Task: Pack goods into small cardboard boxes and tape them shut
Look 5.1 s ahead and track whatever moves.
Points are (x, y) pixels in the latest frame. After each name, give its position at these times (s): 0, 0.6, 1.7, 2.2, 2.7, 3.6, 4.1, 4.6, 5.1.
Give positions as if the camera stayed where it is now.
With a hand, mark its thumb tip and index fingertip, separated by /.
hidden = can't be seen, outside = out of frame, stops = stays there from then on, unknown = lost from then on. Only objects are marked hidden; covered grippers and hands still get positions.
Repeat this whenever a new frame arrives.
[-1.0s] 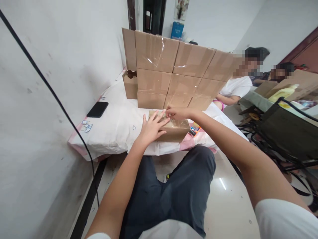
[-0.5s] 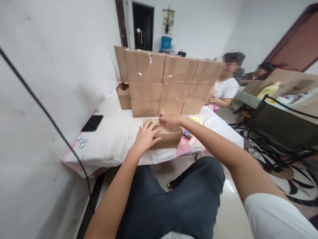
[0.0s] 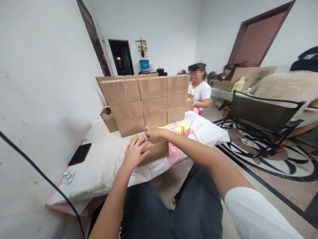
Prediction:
small taped cardboard box: (153, 148) (152, 146) (195, 115) (194, 113) (189, 109) (186, 109) (186, 109) (186, 109) hidden
small cardboard box with torn flaps: (108, 119) (108, 119) (108, 119) (108, 119) (108, 119) (79, 118) (91, 131) (117, 136) (135, 146)
yellow product carton: hidden hidden (105, 124) (105, 124) (105, 124) (96, 120) (117, 146) (133, 154) (134, 125)
strip of clear tape: (145, 138) (151, 137) hidden hidden hidden hidden hidden hidden hidden
right hand: (149, 140)/(149, 139) (164, 142)/(161, 127) (195, 120)/(210, 113) (189, 119)/(203, 112) (165, 111)/(166, 110) (95, 131)/(94, 124) (118, 147)/(115, 143) (138, 154)/(133, 148) (141, 130)/(140, 118)

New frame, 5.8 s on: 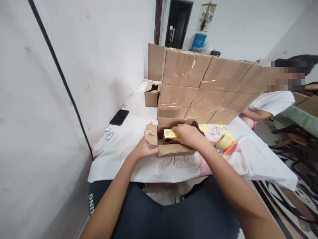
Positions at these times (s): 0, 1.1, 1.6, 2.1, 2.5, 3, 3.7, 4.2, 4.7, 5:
small cardboard box with torn flaps: (175, 141) (177, 142) (180, 143) (180, 143) (180, 143) (180, 143) (180, 143) (180, 143) (180, 143) (184, 145)
yellow product carton: (174, 135) (177, 138) (182, 137) stops
left hand: (160, 147)/(153, 137) (164, 147)/(156, 134) (118, 171)/(116, 173) (127, 175)/(124, 174) (142, 172)/(141, 171) (135, 175)/(137, 173) (136, 174)/(135, 173) (136, 173)/(134, 174) (157, 159)/(157, 149) (172, 142)/(172, 129)
right hand: (175, 139)/(173, 134) (178, 141)/(175, 131) (219, 142)/(220, 132) (211, 144)/(209, 136) (222, 151)/(218, 148) (223, 147)/(218, 145) (214, 145)/(210, 143) (211, 145)/(207, 143) (205, 149)/(208, 136) (205, 147)/(202, 141)

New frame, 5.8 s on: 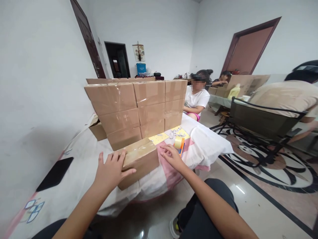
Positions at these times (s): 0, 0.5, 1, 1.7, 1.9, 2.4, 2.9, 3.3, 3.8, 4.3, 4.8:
orange and blue tape dispenser: (179, 145) (179, 148) (175, 151) (170, 162) (167, 172) (165, 165) (167, 166) (169, 166) stops
left hand: (133, 167)/(127, 152) (133, 165)/(135, 150) (135, 166)/(136, 153) (153, 177)/(152, 163) (164, 185)/(164, 178) (165, 182)/(164, 182) (166, 184)/(158, 181) (166, 185)/(160, 185) stops
right hand: (162, 152)/(160, 147) (181, 145)/(182, 146) (175, 146)/(175, 149) (170, 154)/(165, 151) (167, 164)/(162, 163) (170, 161)/(164, 165) (173, 156)/(167, 162) (175, 154)/(174, 164) (178, 154)/(176, 164) stops

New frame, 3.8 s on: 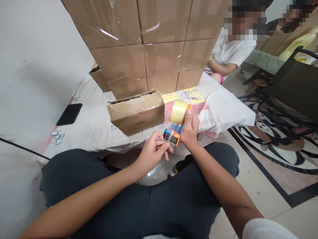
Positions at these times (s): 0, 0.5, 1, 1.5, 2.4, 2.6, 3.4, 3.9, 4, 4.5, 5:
orange and blue tape dispenser: (177, 122) (176, 122) (178, 121) (179, 122) (178, 123) (177, 124) (178, 115) (178, 111) (177, 111) (167, 112) (167, 112)
strip of clear tape: hidden hidden hidden hidden hidden hidden hidden (152, 135) (148, 134) (140, 127) (141, 127)
left hand: (170, 142)/(162, 142) (171, 141)/(160, 140) (170, 141)/(161, 141) (170, 143)/(161, 142) (169, 143)/(159, 141) (169, 143)/(159, 141) (170, 159)/(161, 154) (156, 136)/(153, 135) (152, 134)/(150, 134) (135, 125)/(133, 128) (136, 125)/(136, 127)

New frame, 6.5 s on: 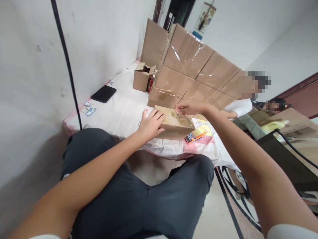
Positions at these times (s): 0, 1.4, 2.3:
left hand: (163, 128)/(167, 118) (170, 129)/(177, 123) (172, 133)/(178, 127)

